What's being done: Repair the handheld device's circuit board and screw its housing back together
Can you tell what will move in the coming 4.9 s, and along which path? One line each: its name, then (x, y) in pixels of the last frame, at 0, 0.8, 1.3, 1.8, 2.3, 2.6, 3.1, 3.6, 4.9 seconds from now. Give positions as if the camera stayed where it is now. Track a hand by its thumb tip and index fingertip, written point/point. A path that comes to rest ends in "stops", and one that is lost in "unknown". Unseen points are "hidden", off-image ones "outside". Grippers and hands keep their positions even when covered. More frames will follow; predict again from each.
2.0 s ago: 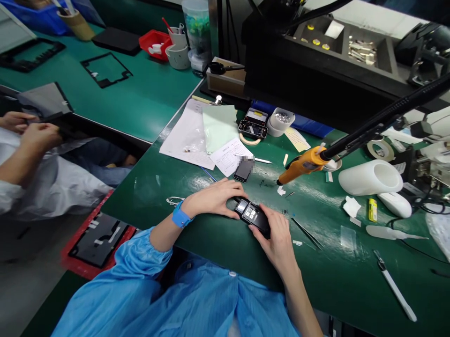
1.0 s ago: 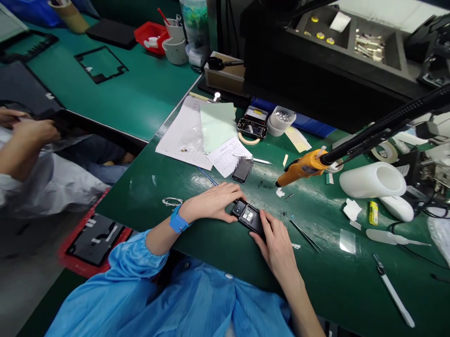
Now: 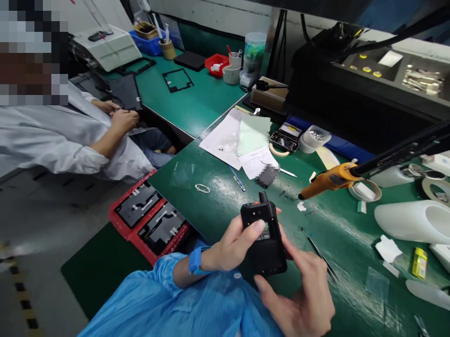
black handheld device: (264, 238) (267, 273) (269, 276) (269, 259) (275, 229) (283, 222) (276, 210) (279, 215) (280, 218)
orange electric screwdriver: (330, 181) (330, 181) (330, 181) (330, 181) (330, 181) (330, 181) (330, 179) (330, 177) (341, 176)
left hand: (265, 219)/(281, 214) (276, 258)/(288, 217) (278, 262)/(291, 220) (276, 249)/(284, 216) (274, 223)/(271, 213) (279, 213)/(277, 200) (278, 221)/(280, 209) (278, 227)/(279, 209) (281, 195)/(278, 195)
right hand: (260, 264)/(287, 233) (283, 234)/(276, 237) (289, 238)/(279, 239) (289, 229)/(278, 231) (273, 237)/(281, 210) (283, 227)/(281, 206) unknown

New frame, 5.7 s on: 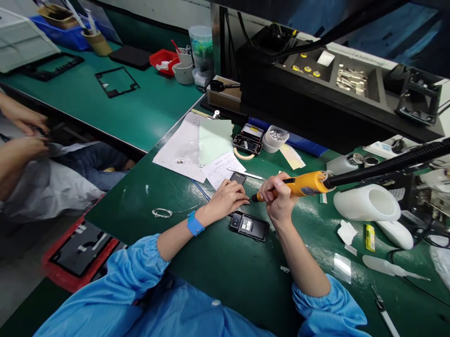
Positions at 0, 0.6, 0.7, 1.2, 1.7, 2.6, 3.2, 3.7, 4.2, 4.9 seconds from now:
orange electric screwdriver: (294, 187) (299, 196) (301, 205) (288, 218) (283, 219) (307, 227) (313, 243) (290, 245) (280, 261) (302, 247)
left hand: (248, 200)/(248, 200) (249, 202)/(251, 205) (250, 203)/(253, 206) (254, 211)/(252, 214) (253, 211)/(252, 215) (258, 221)/(253, 219) (257, 226)/(254, 229) (254, 217)/(253, 219) (253, 214)/(251, 218) (255, 221)/(250, 219)
right hand: (272, 175)/(273, 189) (302, 193)/(275, 192) (342, 215)/(278, 196) (304, 220)/(266, 216) (302, 226)/(263, 222) (365, 250)/(279, 227) (376, 279)/(280, 246) (325, 268)/(265, 247) (264, 247)/(257, 264) (343, 272)/(269, 248)

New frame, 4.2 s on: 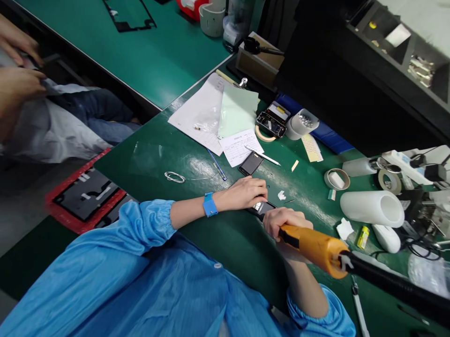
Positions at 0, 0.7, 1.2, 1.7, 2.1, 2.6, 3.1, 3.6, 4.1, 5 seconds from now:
orange electric screwdriver: (308, 243) (346, 235) (354, 220) (325, 201) (311, 196) (309, 196) (304, 201) (329, 187) (311, 173) (316, 174)
left hand: (265, 198)/(261, 201) (267, 204)/(261, 201) (270, 205)/(261, 202) (253, 215)/(260, 193) (251, 214)/(253, 195) (251, 214)/(254, 195) (250, 214)/(254, 196) (249, 213)/(253, 197) (255, 185)/(255, 182) (258, 178)/(256, 182)
right hand: (296, 228)/(275, 241) (402, 265)/(301, 230) (420, 249)/(311, 218) (365, 212)/(289, 200) (337, 203)/(281, 196) (331, 201)/(278, 197) (328, 206)/(273, 205) (374, 201)/(293, 188) (340, 170)/(289, 171) (342, 168)/(293, 173)

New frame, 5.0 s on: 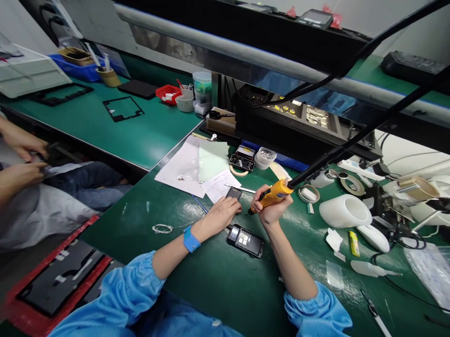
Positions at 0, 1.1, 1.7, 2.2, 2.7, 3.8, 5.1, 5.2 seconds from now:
orange electric screwdriver: (272, 196) (279, 193) (284, 200) (284, 200) (280, 200) (291, 220) (287, 233) (287, 234)
left hand: (238, 209)/(239, 213) (240, 213)/(239, 216) (245, 220)/(241, 219) (245, 218)/(244, 219) (244, 215)/(244, 217) (249, 226)/(247, 227) (252, 230)/(248, 232) (252, 230)/(247, 232)
right hand: (285, 188)/(258, 199) (293, 184)/(265, 196) (305, 194)/(265, 205) (303, 194)/(265, 204) (299, 196)/(262, 205) (323, 222)/(270, 222) (306, 234)/(268, 237) (302, 232)/(267, 239)

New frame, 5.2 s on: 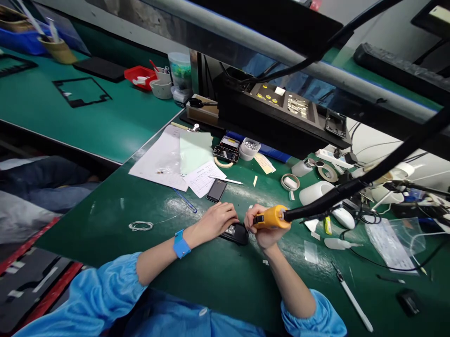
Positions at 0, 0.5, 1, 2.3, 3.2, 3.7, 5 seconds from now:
orange electric screwdriver: (269, 218) (267, 209) (279, 205) (281, 210) (284, 211) (282, 209) (277, 210)
right hand: (283, 215)/(251, 224) (286, 206)/(250, 217) (306, 202)/(256, 213) (310, 213)/(259, 217) (313, 212)/(260, 218) (315, 211)/(260, 216) (311, 215)/(256, 217)

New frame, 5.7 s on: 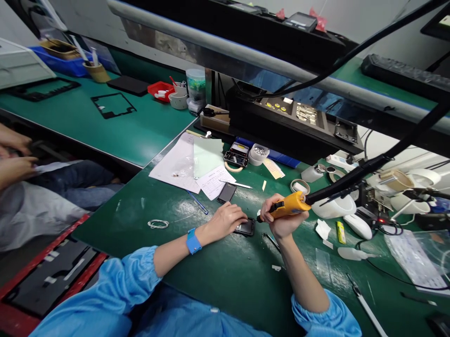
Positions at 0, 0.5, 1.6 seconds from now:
right hand: (305, 205)/(268, 211) (297, 206)/(262, 215) (303, 207)/(261, 210)

